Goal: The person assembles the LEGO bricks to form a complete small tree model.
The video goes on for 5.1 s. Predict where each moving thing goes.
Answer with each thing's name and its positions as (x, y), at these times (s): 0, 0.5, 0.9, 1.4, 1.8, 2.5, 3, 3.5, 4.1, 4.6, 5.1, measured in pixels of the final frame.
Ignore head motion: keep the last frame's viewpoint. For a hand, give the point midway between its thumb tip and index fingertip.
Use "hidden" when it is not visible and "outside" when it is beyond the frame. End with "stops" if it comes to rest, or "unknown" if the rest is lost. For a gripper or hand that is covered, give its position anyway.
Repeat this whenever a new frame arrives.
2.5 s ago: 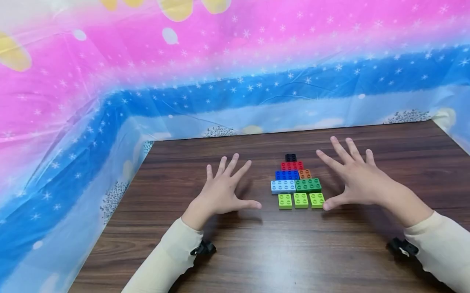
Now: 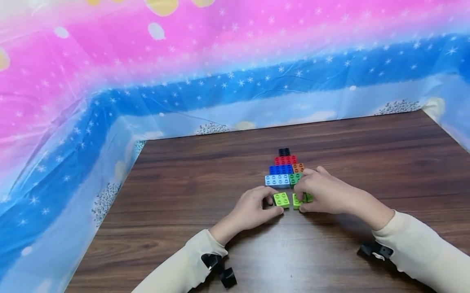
lime green square brick: (297, 201) (296, 200) (295, 198) (290, 191) (290, 187) (285, 190) (283, 192) stops
right hand: (292, 206) (292, 203) (289, 201) (285, 192) (284, 188) (281, 188) (280, 192) stops

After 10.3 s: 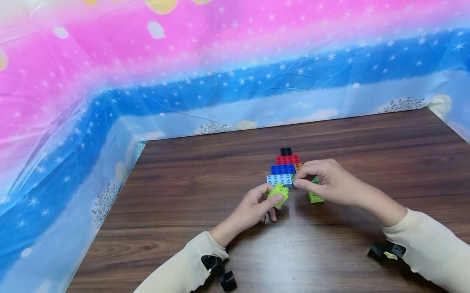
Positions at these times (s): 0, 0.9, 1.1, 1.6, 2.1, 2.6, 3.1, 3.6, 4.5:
lime green square brick: (315, 196) (312, 204) (310, 208) (296, 194) (295, 192) (287, 191) stops
right hand: (288, 185) (303, 205) (298, 208) (288, 193) (286, 190) (280, 188) stops

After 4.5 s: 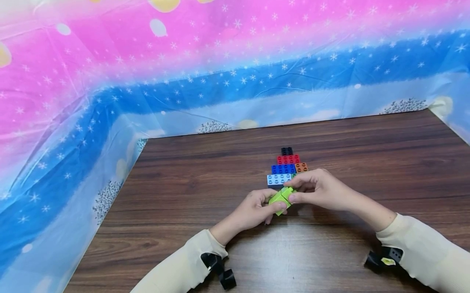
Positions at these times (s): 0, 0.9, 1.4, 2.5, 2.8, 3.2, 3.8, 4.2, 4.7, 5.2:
left hand: (279, 202) (278, 201) (279, 202) (279, 200) (276, 194) stops
right hand: (280, 191) (279, 193) (280, 195) (278, 193) (277, 173) (281, 182) (282, 192) (279, 176) (280, 175) (278, 179)

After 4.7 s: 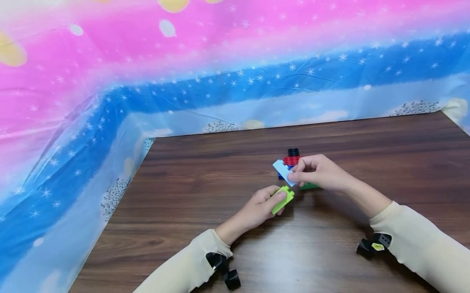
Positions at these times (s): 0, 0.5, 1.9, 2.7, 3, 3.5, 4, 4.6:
light blue long brick: (285, 172) (280, 175) (281, 177) (280, 178) (281, 178) (276, 175) stops
dark green long brick: (309, 186) (309, 186) hidden hidden hidden (311, 182) (312, 199) (310, 192)
right hand: (286, 176) (285, 180) (285, 181) (284, 183) (284, 182) (301, 179) (307, 202) (297, 189)

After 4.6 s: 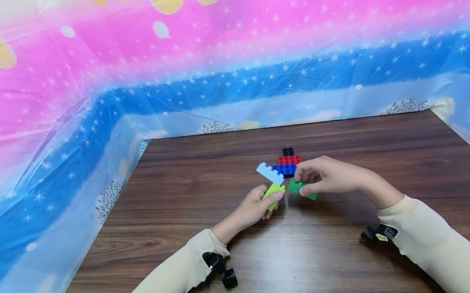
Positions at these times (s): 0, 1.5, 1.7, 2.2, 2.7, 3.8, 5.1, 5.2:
lime green square brick: (269, 203) (270, 203) (270, 203) (269, 204) (269, 204) (268, 205) (267, 213) (267, 213)
lime green square brick: (273, 196) (273, 196) (274, 196) (273, 196) (273, 196) (271, 198) (270, 208) (270, 207)
lime green square brick: (278, 189) (277, 189) (277, 189) (276, 189) (276, 189) (275, 191) (269, 196) (269, 195)
dark green long brick: (302, 189) (294, 187) (295, 187) (294, 187) (294, 188) (292, 189) (292, 196) (293, 198)
right hand: (292, 187) (285, 185) (285, 186) (284, 186) (284, 186) (282, 188) (283, 183) (283, 183)

